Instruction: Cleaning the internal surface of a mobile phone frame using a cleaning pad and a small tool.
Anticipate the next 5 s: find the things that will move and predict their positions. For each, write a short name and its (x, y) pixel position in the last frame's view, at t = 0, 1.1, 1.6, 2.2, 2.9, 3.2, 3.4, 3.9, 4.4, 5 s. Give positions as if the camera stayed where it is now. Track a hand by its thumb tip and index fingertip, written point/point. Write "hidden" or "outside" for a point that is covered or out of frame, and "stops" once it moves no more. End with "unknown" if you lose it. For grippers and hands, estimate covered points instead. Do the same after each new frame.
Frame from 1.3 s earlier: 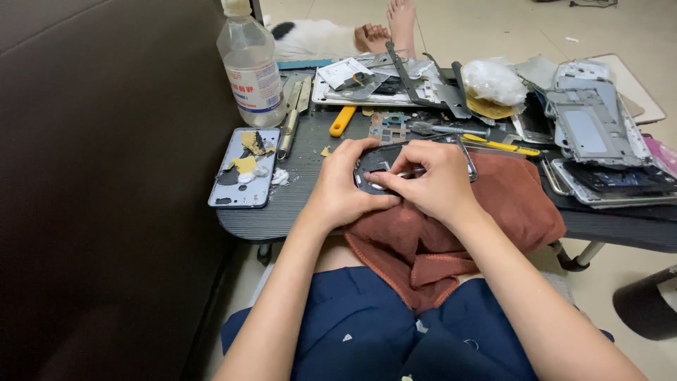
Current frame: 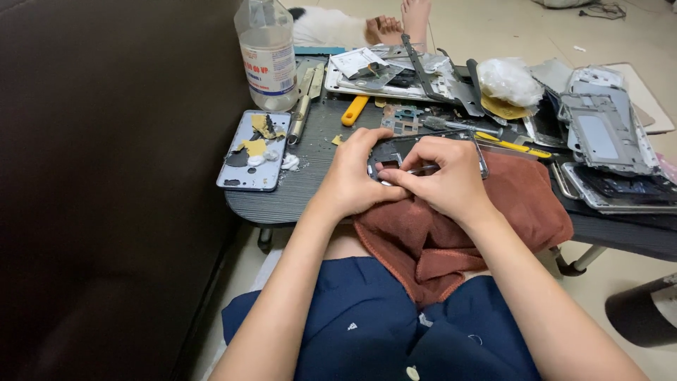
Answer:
black phone frame: (427, 159) (426, 161) (398, 142) (389, 146) (434, 134) (441, 132) (424, 150) (435, 163) (422, 137) (528, 141)
metal tweezers: (424, 169) (435, 134) (468, 144) (509, 157) stops
reddish-brown cloth: (460, 225) (460, 225) (460, 225) (460, 225) (461, 214) (460, 213) (452, 214) (456, 219) (473, 214) (488, 207)
left hand: (403, 193)/(392, 132) (409, 200)/(390, 133) (352, 134)/(354, 110) (336, 135)/(341, 118) (370, 137)/(396, 135) (363, 137)/(391, 130) (362, 139)/(390, 131) (366, 141)/(396, 139) (340, 146)/(372, 129) (435, 100)/(486, 110)
right hand: (386, 172)/(403, 173) (426, 131)/(425, 132) (499, 139)/(499, 136) (503, 198)/(559, 230) (396, 165)/(392, 170) (397, 144)/(398, 153) (416, 134)/(417, 140) (470, 129)/(472, 137) (547, 191)/(540, 197) (604, 154)/(598, 154)

